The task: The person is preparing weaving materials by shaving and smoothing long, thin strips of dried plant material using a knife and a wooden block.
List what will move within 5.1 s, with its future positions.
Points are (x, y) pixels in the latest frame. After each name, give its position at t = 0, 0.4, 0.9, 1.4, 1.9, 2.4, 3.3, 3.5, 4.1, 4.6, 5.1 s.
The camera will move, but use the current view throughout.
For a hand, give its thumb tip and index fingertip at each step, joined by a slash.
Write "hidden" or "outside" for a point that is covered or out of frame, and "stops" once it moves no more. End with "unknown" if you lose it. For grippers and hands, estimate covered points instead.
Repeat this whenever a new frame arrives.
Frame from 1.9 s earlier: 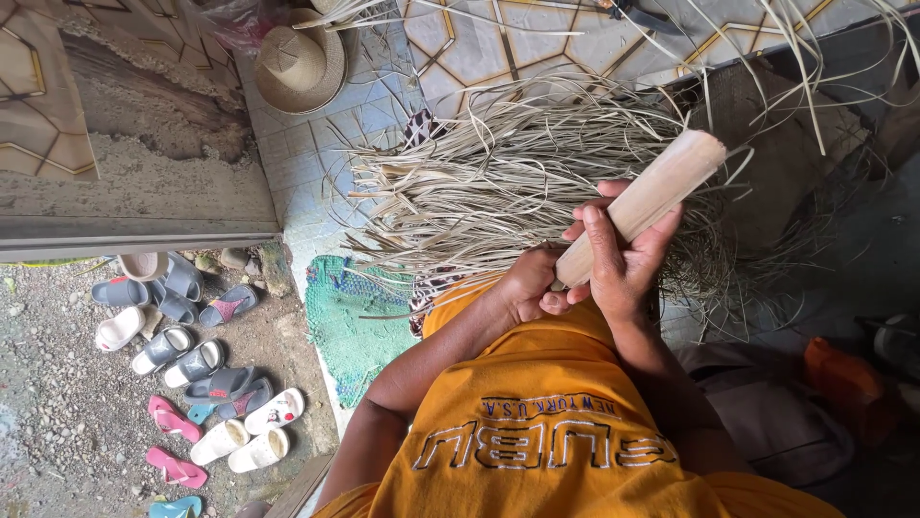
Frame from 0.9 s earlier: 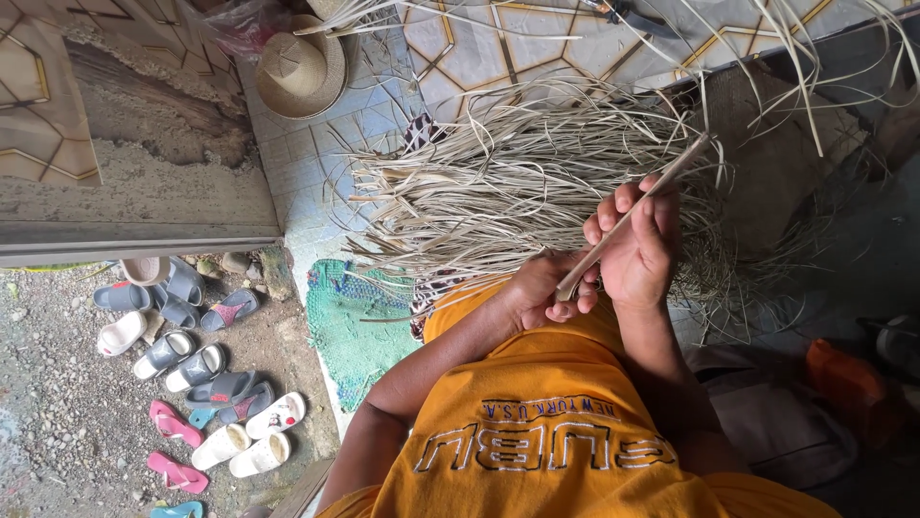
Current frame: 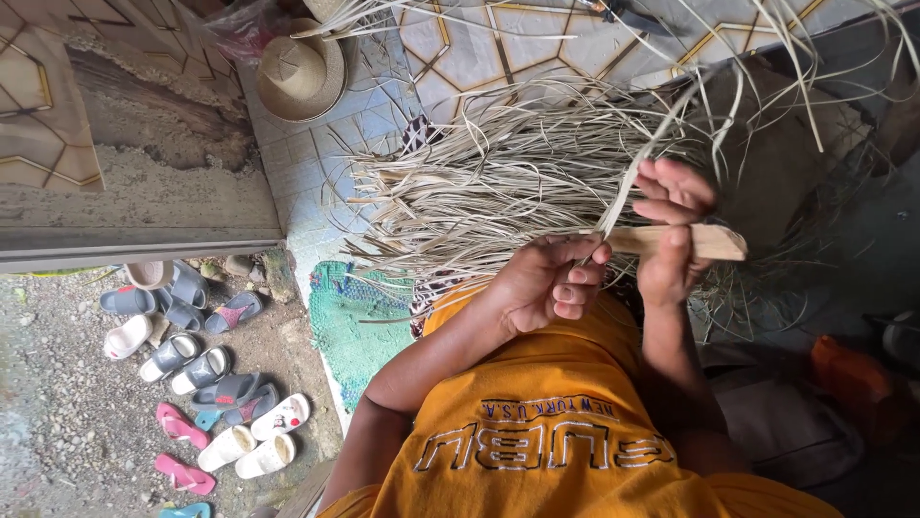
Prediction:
flat wooden block: (673, 240) (651, 258) (694, 189) (681, 204) (682, 226) (572, 191) (552, 204) (550, 229) (618, 174) (593, 185) (726, 137)
small bunch of dried leaf strips: (643, 155) (683, 156) (649, 214) (598, 144) (572, 140) (568, 236) (559, 148) (548, 152) (575, 223) (570, 236) (603, 201)
left hand: (591, 236)/(603, 253) (586, 249)/(592, 262) (588, 275)/(583, 294) (594, 206)/(590, 216) (539, 191)/(536, 201) (559, 252)/(538, 255) (555, 211)/(553, 218) (538, 185)/(520, 227) (548, 248)/(527, 263) (561, 254)/(541, 270) (501, 281)/(499, 290)
right hand: (676, 229)/(631, 208) (599, 254)/(587, 225) (667, 160)/(665, 173) (709, 191)/(678, 164) (688, 219)/(690, 209) (545, 208)/(550, 201) (571, 246)/(573, 199) (554, 266)/(547, 227) (592, 195)/(588, 171) (553, 197)/(568, 186) (692, 147)/(687, 140)

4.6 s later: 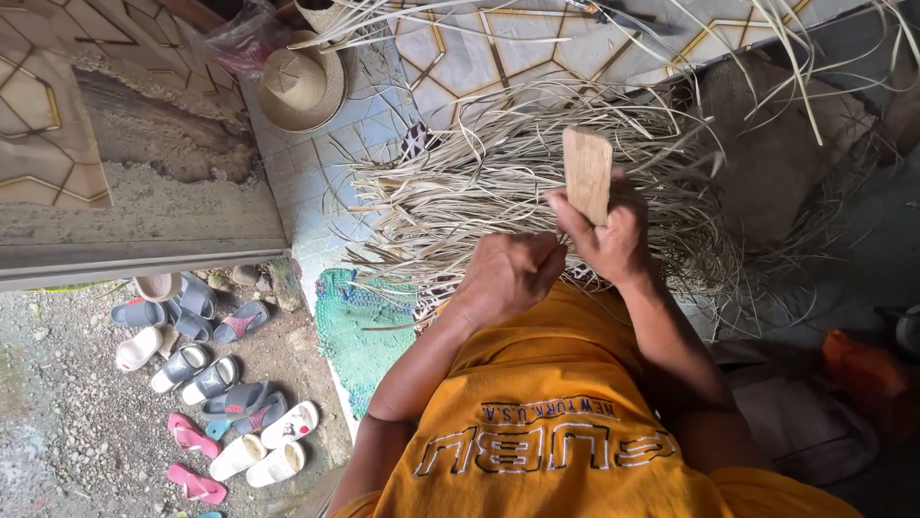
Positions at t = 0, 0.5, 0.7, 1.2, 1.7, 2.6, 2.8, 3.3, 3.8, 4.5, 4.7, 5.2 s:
flat wooden block: (588, 184) (721, 131) (664, 185) (561, 199) (682, 123) (548, 203) (597, 152) (726, 139) (769, 247) (589, 138) (611, 122) (616, 98)
small bunch of dried leaf strips: (566, 236) (598, 200) (556, 222) (527, 237) (564, 221) (510, 245) (532, 225) (521, 171) (549, 117) (524, 202) (533, 200) (469, 131)
left hand: (558, 254)/(539, 271) (498, 283)/(496, 291) (529, 258)/(509, 264) (536, 254)/(516, 273) (496, 271)/(495, 292) (506, 248)/(498, 264) (508, 262)/(499, 280) (495, 243)/(491, 253) (497, 187)/(487, 198) (512, 220)/(519, 221) (500, 247)/(479, 276) (425, 214)/(425, 155)
right hand: (548, 198)/(564, 186) (686, 143)/(682, 137) (599, 218)/(586, 199) (515, 217)/(517, 217) (644, 143)/(636, 141) (499, 224)/(496, 215) (542, 173)/(551, 192) (668, 143)/(665, 110) (693, 202)/(704, 152) (525, 175)/(519, 163) (573, 123)/(563, 111) (573, 130)/(570, 131)

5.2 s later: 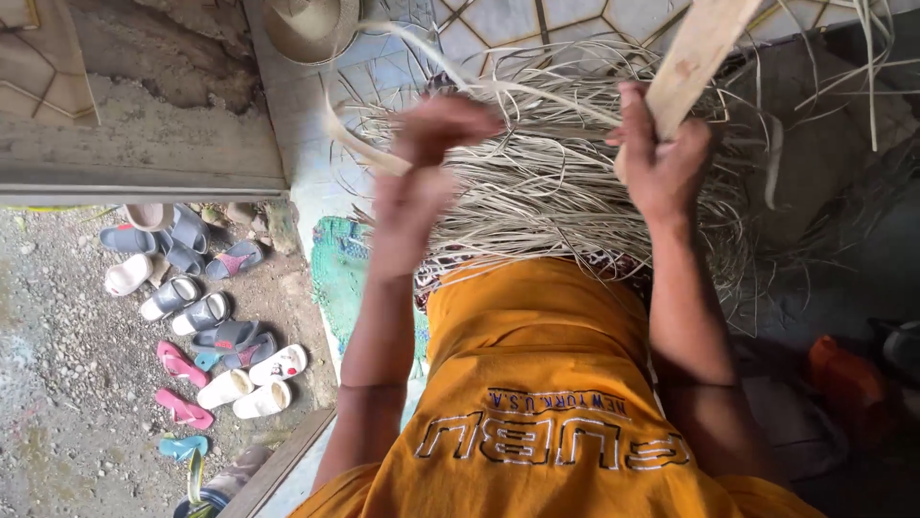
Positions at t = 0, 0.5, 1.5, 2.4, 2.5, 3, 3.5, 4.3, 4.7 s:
flat wooden block: (684, 72) (604, 122) (770, 122) (655, 123) (697, 116) (660, 147) (582, 148) (640, 132) (706, 112)
small bunch of dried leaf strips: (517, 92) (569, 145) (591, 156) (568, 191) (558, 183) (543, 184) (543, 180) (591, 181) (592, 177)
left hand: (463, 185)/(475, 116) (566, 176)/(561, 166) (494, 177)/(512, 175) (505, 204)/(509, 206) (460, 200)/(464, 202) (507, 211)/(501, 215) (540, 211)/(521, 219) (585, 194)/(583, 179) (539, 203)/(532, 210)
right hand: (628, 104)/(623, 105) (567, 136)/(565, 125) (703, 137)/(719, 97) (610, 147)/(616, 155) (644, 139)/(651, 148) (589, 166)/(579, 161) (542, 173)/(560, 199) (595, 144)/(614, 168) (654, 127)/(662, 150)

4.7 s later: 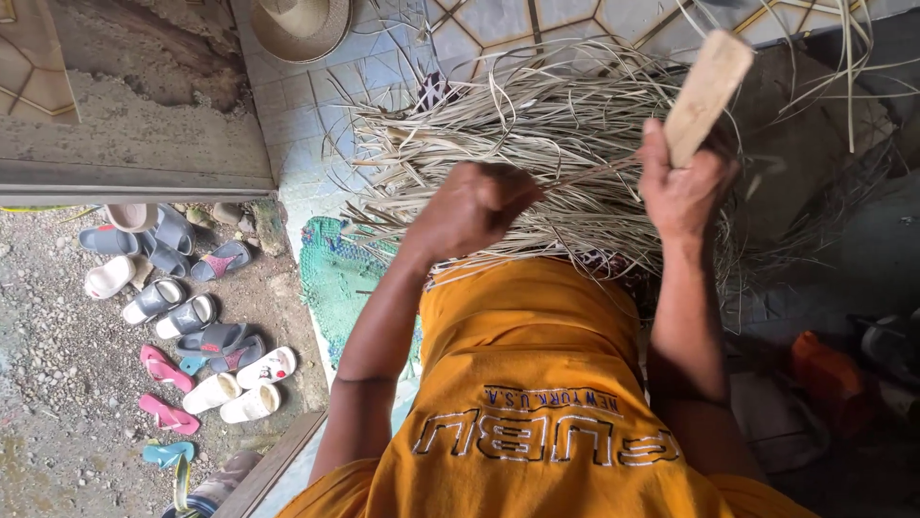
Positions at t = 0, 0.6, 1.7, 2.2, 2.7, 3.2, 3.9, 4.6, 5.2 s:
flat wooden block: (699, 112) (596, 143) (614, 126) (692, 118) (558, 150) (708, 119) (596, 124) (618, 136) (750, 119)
small bunch of dried leaf strips: (586, 174) (551, 187) (546, 185) (564, 174) (540, 197) (527, 172) (515, 185) (587, 172) (664, 166)
left hand: (534, 199)/(527, 206) (541, 201)/(539, 205) (515, 212)/(505, 227) (480, 206)/(482, 214) (518, 212)/(520, 209) (369, 183)/(387, 199) (462, 198)/(465, 211) (584, 194)/(573, 199) (487, 192)/(502, 186)
right hand: (648, 126)/(655, 149) (551, 164)/(548, 186) (566, 145)/(578, 172) (634, 133)/(632, 117) (522, 176)/(566, 206) (666, 137)/(678, 162) (543, 152)/(575, 178) (580, 150)/(604, 187) (709, 127)/(695, 121)

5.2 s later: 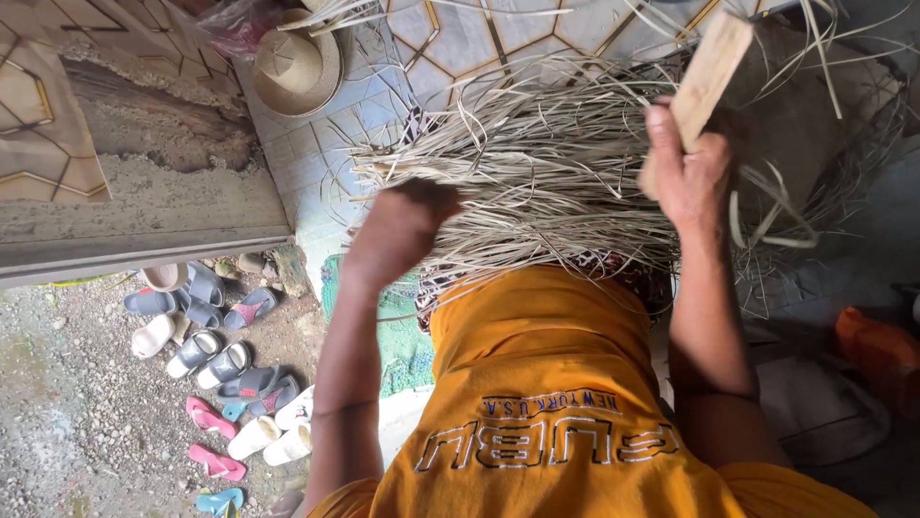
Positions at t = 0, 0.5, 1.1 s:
flat wooden block: (697, 101) (560, 138) (594, 134)
small bunch of dried leaf strips: (618, 158) (530, 185) (541, 185)
left hand: (452, 208)/(466, 200) (489, 190)/(493, 192) (501, 179)/(504, 178)
right hand: (658, 115)/(648, 110) (542, 164)/(539, 175) (555, 148)/(538, 153)

